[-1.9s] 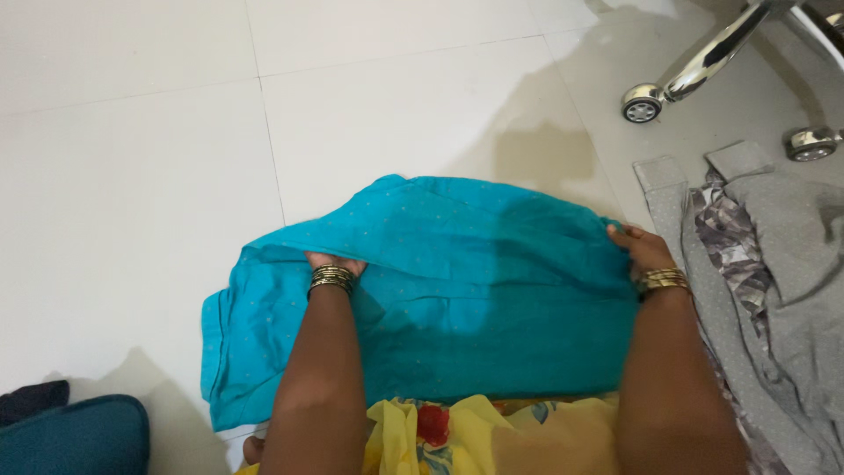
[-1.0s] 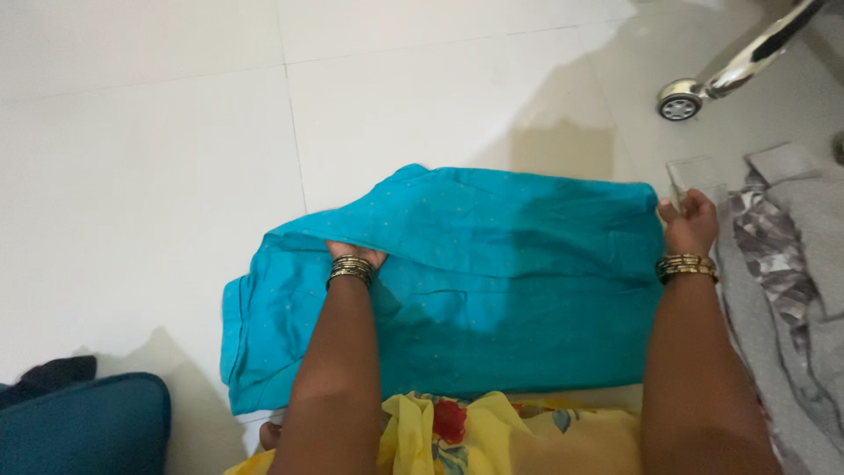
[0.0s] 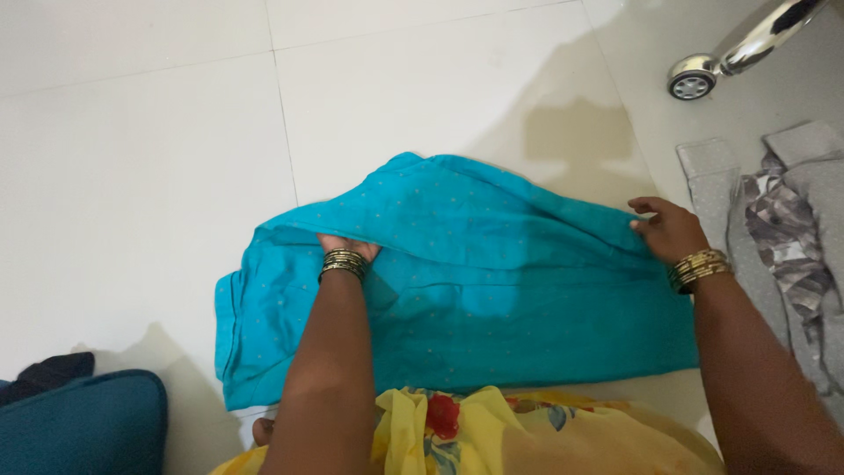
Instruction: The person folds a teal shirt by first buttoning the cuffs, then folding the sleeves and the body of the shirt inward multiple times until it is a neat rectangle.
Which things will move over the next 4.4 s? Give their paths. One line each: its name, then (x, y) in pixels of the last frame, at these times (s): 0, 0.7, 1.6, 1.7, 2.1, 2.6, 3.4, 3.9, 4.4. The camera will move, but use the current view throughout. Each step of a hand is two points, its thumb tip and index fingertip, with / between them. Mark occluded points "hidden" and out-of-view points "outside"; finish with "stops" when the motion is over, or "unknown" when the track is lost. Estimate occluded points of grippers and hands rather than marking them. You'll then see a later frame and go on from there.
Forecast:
teal shirt: (455, 281) (456, 278) (457, 278) (457, 276) (457, 277) (456, 274) (471, 269) (477, 269) (470, 262)
left hand: (319, 207)/(360, 194) (312, 209)/(361, 194) (308, 210)/(356, 195) (306, 209)/(356, 194) (308, 209)/(358, 196) (310, 207)/(357, 193) (321, 195)/(354, 193) (285, 191)/(294, 199) (393, 222)/(370, 183)
right hand: (631, 224)/(632, 206) (531, 226)/(539, 193) (618, 233)/(626, 204) (619, 237)/(623, 219) (619, 244)/(624, 221) (641, 204)/(647, 196) (512, 252)/(517, 211) (512, 249)/(519, 206) (559, 221)/(574, 185)

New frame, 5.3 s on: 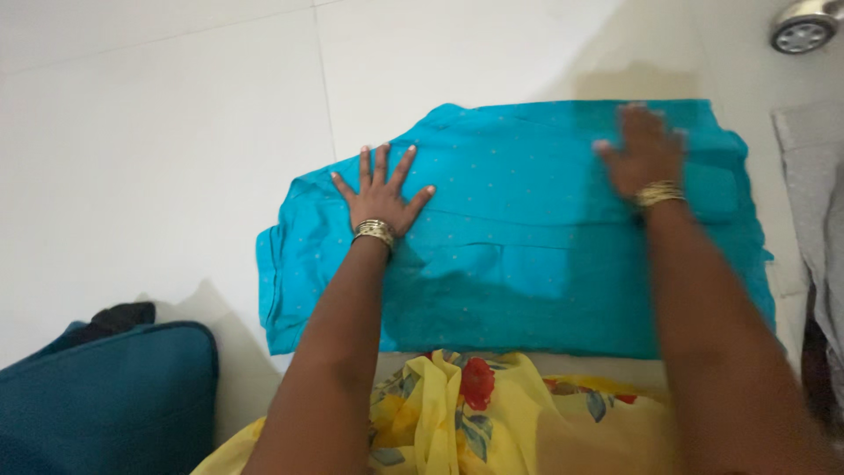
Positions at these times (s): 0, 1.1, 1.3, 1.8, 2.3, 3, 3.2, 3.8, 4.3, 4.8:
teal shirt: (521, 234) (518, 234) (518, 236) (512, 231) (511, 227) (520, 219) (525, 225) (532, 224) (513, 261) (511, 251)
left hand: (435, 191)/(411, 148) (353, 259)/(343, 252) (354, 297)/(341, 282) (369, 300)/(366, 281) (433, 213)/(424, 168) (419, 179)/(403, 140) (395, 146)/(388, 127) (371, 147)/(375, 141) (467, 228)/(455, 191) (484, 239)/(460, 183)
right hand: (596, 146)/(625, 107) (549, 204)/(562, 159) (551, 204)/(566, 160) (547, 199)/(563, 156) (547, 197)/(562, 153) (641, 160)/(670, 125) (681, 138)/(692, 112) (750, 129)/(755, 130) (749, 230)/(742, 213) (571, 215)/(579, 172)

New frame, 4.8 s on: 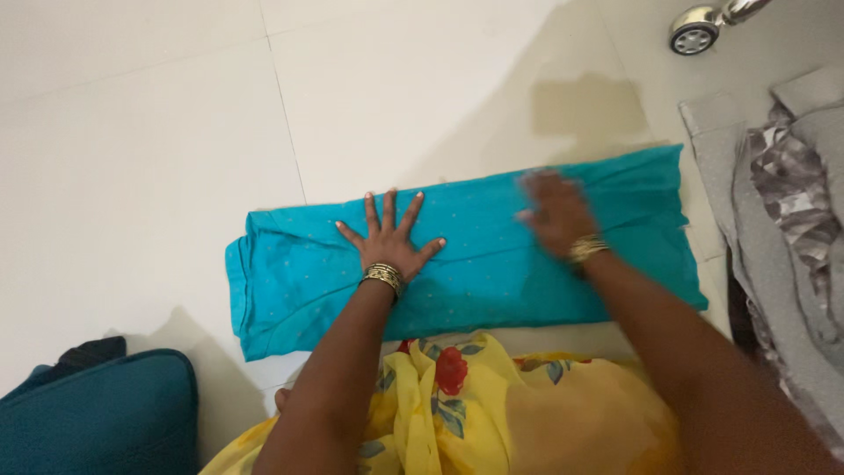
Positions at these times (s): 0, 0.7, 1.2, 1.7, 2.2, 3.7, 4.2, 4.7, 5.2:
left hand: (446, 245)/(420, 196) (450, 243)/(424, 193) (449, 236)/(422, 189) (449, 236)/(422, 189) (449, 237)/(422, 189) (332, 237)/(311, 205) (454, 243)/(438, 209) stops
right hand: (522, 217)/(525, 178) (645, 244)/(650, 236) (647, 213)/(679, 193) (674, 199)/(680, 214) (659, 200)/(679, 181) (459, 232)/(470, 190) (457, 228)/(469, 185) (588, 207)/(604, 171) (648, 208)/(694, 203)

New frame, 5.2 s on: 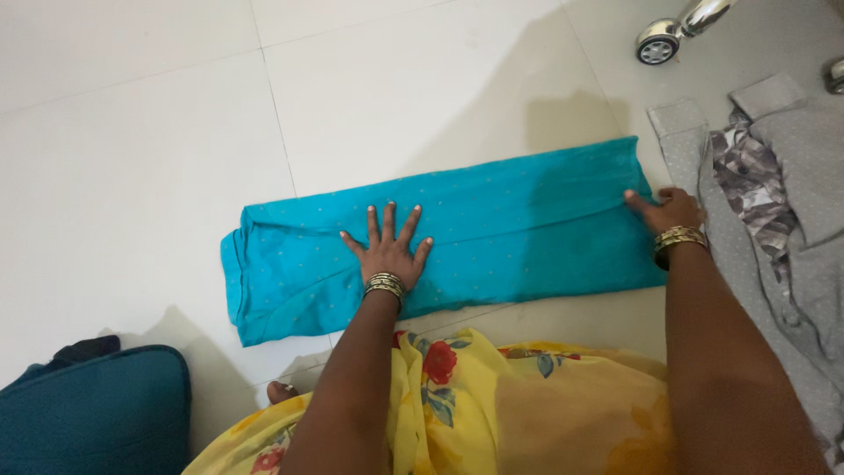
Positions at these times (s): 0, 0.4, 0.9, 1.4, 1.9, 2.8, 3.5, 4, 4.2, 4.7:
teal shirt: (451, 240) (446, 241) (387, 253) (393, 253) (394, 254) (390, 251) (386, 254) (393, 253) stops
left hand: (432, 241)/(416, 208) (428, 241)/(413, 209) (425, 243)/(412, 213) (423, 243)/(410, 211) (424, 241)/(411, 212) (432, 255)/(427, 244) (445, 268)/(440, 243) (446, 268)/(441, 241) (444, 265)/(440, 240) (441, 263)/(434, 232)
right hand: (623, 201)/(666, 195) (600, 207)/(622, 197) (441, 216)/(446, 192) (484, 277)/(479, 243) (464, 283)/(452, 254) (446, 234)/(452, 223) (443, 182)/(458, 136) (437, 171)/(450, 168) (449, 165)/(457, 152) (490, 189)/(480, 182)

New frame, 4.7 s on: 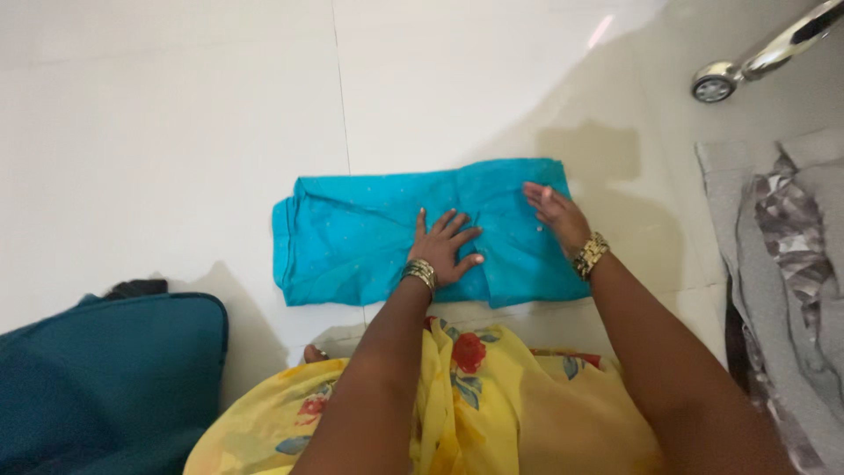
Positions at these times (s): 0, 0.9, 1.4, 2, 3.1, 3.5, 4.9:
teal shirt: (433, 237) (452, 242) (476, 214) (514, 196) (540, 222) (539, 234) (536, 239)
left hand: (481, 259)/(477, 230) (406, 277)/(390, 257) (377, 247)/(342, 226) (390, 265)/(383, 255) (428, 291)/(430, 280) (449, 196)/(444, 189) (485, 234)/(463, 224)
right hand: (539, 195)/(526, 190) (510, 302)/(504, 258) (541, 244)/(544, 210) (510, 245)/(510, 211) (564, 297)/(553, 286) (619, 221)/(606, 216) (594, 231)/(614, 231)

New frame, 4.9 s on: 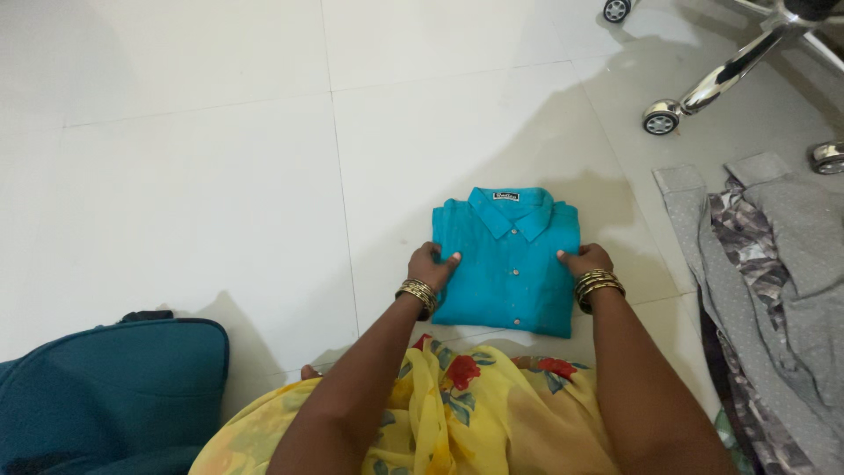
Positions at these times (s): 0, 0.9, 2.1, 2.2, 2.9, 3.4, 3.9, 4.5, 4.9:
teal shirt: (506, 264) (499, 266) (494, 261) (494, 257) (490, 264) (478, 269) (475, 284) (455, 273) (449, 272)
left hand: (458, 259)/(439, 252) (522, 305)/(520, 266) (520, 322)/(514, 288) (521, 316)/(520, 274) (517, 323)/(509, 290) (522, 334)/(507, 289) (449, 302)/(440, 297) (435, 261)/(427, 253) (436, 259)/(419, 266)
right hand: (558, 255)/(577, 255) (548, 272)/(561, 268) (441, 273)/(453, 221) (426, 279)/(441, 232) (498, 296)/(492, 261) (484, 268)/(502, 242) (443, 313)/(497, 263) (451, 322)/(452, 247) (446, 323)/(443, 241)

